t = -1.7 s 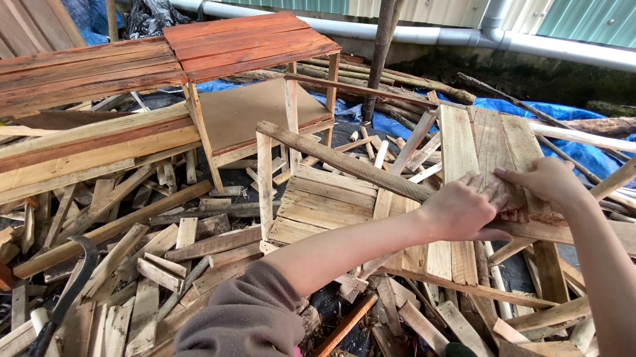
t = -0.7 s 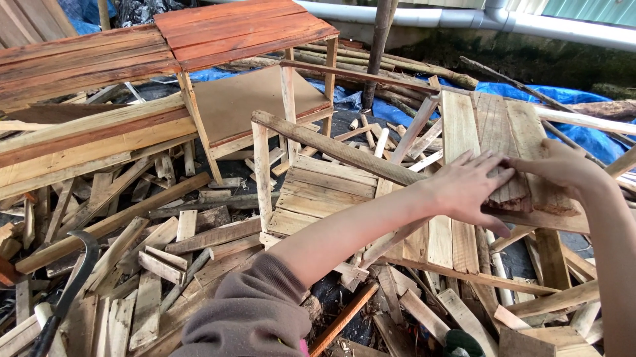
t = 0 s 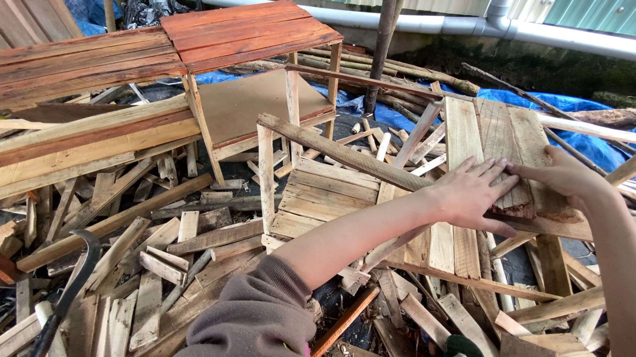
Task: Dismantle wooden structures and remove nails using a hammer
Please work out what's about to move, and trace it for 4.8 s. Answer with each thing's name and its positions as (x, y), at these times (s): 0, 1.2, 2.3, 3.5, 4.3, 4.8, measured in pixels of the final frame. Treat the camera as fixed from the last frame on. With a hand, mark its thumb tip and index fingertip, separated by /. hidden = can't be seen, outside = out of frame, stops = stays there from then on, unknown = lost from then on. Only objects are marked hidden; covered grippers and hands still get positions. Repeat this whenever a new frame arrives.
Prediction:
brown wood-grain plank: (502, 151) (504, 155) (505, 159) (480, 146) stops
weathered grey-tan plank: (537, 154) (544, 158) (545, 165) (580, 150) stops
left hand: (515, 237)/(516, 176) (527, 230)/(522, 177) (523, 223)/(542, 196) (354, 125)/(339, 70) (226, 271)/(206, 258) (198, 270)/(181, 251)
right hand: (508, 168)/(551, 151) (516, 172)/(563, 157) (537, 165)/(551, 173) (508, 122)/(511, 69) (288, 313)/(281, 292) (343, 279)/(323, 251)

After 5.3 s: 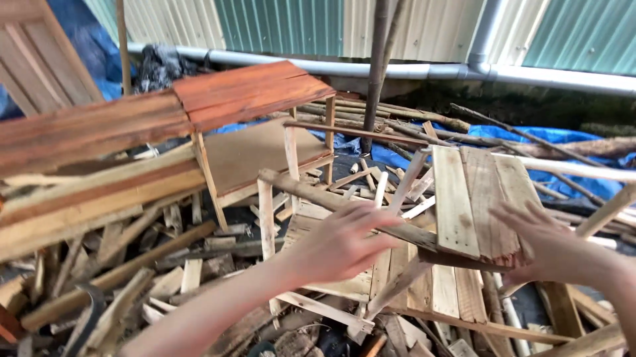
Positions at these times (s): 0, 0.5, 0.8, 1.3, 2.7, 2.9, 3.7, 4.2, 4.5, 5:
brown wood-grain plank: (489, 203) (496, 193) (505, 194) (499, 194) (490, 159) (478, 120) (484, 139) (528, 183) (513, 196) (494, 192)
left hand: (382, 247)/(392, 243) (482, 216)/(479, 211) (486, 248)/(482, 210) (481, 253)/(479, 214) (475, 167)/(499, 158) (463, 138)/(482, 128) (458, 102)/(462, 87) (412, 91)/(416, 78) (422, 95)/(422, 79) (426, 105)/(424, 85)
right hand: (500, 288)/(488, 209) (499, 273)/(481, 219) (502, 269)/(487, 223) (500, 264)/(495, 222) (488, 186)/(484, 171) (497, 174)/(501, 138) (520, 187)/(515, 177) (544, 186)/(548, 177) (519, 198)/(529, 180) (481, 200)/(504, 202)

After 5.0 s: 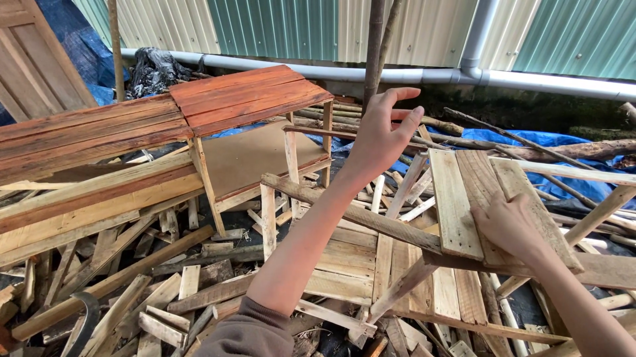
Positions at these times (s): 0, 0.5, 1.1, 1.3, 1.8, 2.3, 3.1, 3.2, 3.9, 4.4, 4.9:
brown wood-grain plank: (485, 198) (495, 207) stops
split pale plank: outside outside outside outside outside outside outside outside outside outside (177, 337)
left hand: (418, 114)/(417, 95) (435, 168)/(427, 160) (441, 246)/(428, 200) (441, 246)/(434, 192) (441, 247)/(433, 194) (392, 246)/(396, 210) (282, 233)/(286, 218) (218, 241)/(209, 223) (158, 356)/(132, 349) outside (143, 314)/(154, 306)
right hand: (473, 206)/(495, 208) (511, 192)/(514, 195) (523, 196)/(530, 202) (520, 198)/(523, 208) (519, 204)/(525, 213) (571, 198)/(570, 200) (376, 317)/(368, 303) (351, 327)/(332, 310) outside outside outside/(269, 354)

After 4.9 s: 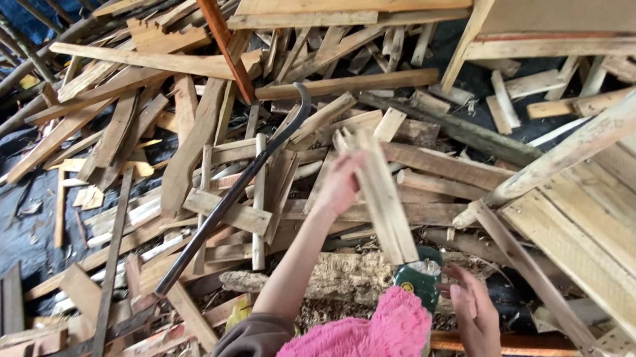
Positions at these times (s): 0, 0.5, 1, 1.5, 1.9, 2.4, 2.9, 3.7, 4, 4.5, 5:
pale smooth plank: (320, 183) (335, 173) (333, 190) (401, 187) (450, 199) (526, 247) hidden hidden hidden hidden hidden
split pale plank: (384, 198) (428, 210) stops
left hand: (360, 153)/(368, 150) (341, 196)/(318, 175) (315, 195)/(321, 200) (347, 237)/(389, 214) (410, 257)/(439, 218) (495, 336)/(523, 274) (517, 272)/(537, 257) unknown
right hand: (454, 292)/(453, 270) (450, 299)/(451, 276) (450, 301)/(453, 276) (439, 294)/(436, 273) (456, 286)/(448, 263) (567, 334)/(548, 298) unknown

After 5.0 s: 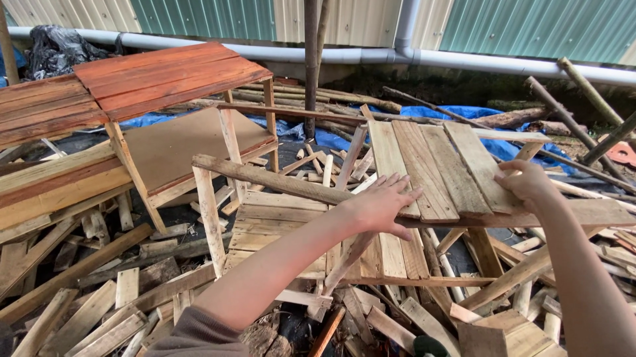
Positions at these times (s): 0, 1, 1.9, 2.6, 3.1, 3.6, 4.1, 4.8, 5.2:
pale smooth plank: (482, 167) (489, 169) (488, 170) (488, 169) (485, 169) (498, 139) (367, 165) (357, 158) (357, 162)
left hand: (409, 241)/(423, 187) (429, 227)/(426, 193) (433, 227)/(429, 192) (433, 226)/(430, 192) (356, 136)/(362, 122) (324, 118)/(328, 119) (355, 153)/(349, 148) (344, 145)/(346, 144) (340, 145)/(344, 147)
right hand: (494, 176)/(497, 168) (475, 178)/(499, 171) (483, 164)/(496, 163) (488, 175)/(477, 165) (498, 168)/(504, 158) (508, 146)/(512, 138) (374, 165)/(376, 154) (394, 157)/(395, 148) (392, 154)/(390, 147)

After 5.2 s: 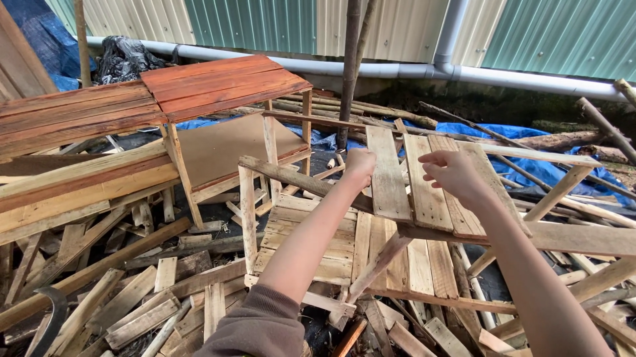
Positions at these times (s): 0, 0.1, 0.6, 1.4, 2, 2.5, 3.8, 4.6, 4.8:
pale smooth plank: (388, 174) (388, 174) (395, 177) (390, 170) (397, 172) (399, 174) (396, 173) (402, 174) (406, 170)
left hand: (372, 155)/(375, 158) (374, 156)/(377, 161) (381, 168)/(378, 177) (379, 150)/(376, 162) (394, 158)/(379, 160) (395, 159)/(379, 148) (395, 148)/(370, 149) (394, 154)/(386, 169) (395, 153)/(392, 173)
right hand: (426, 166)/(423, 159) (424, 168)/(422, 160) (423, 171)/(421, 160) (455, 174)/(456, 161) (448, 177)/(452, 165) (440, 177)/(442, 166) (499, 156)/(497, 152) (412, 187)/(408, 168) (413, 190)/(411, 170)

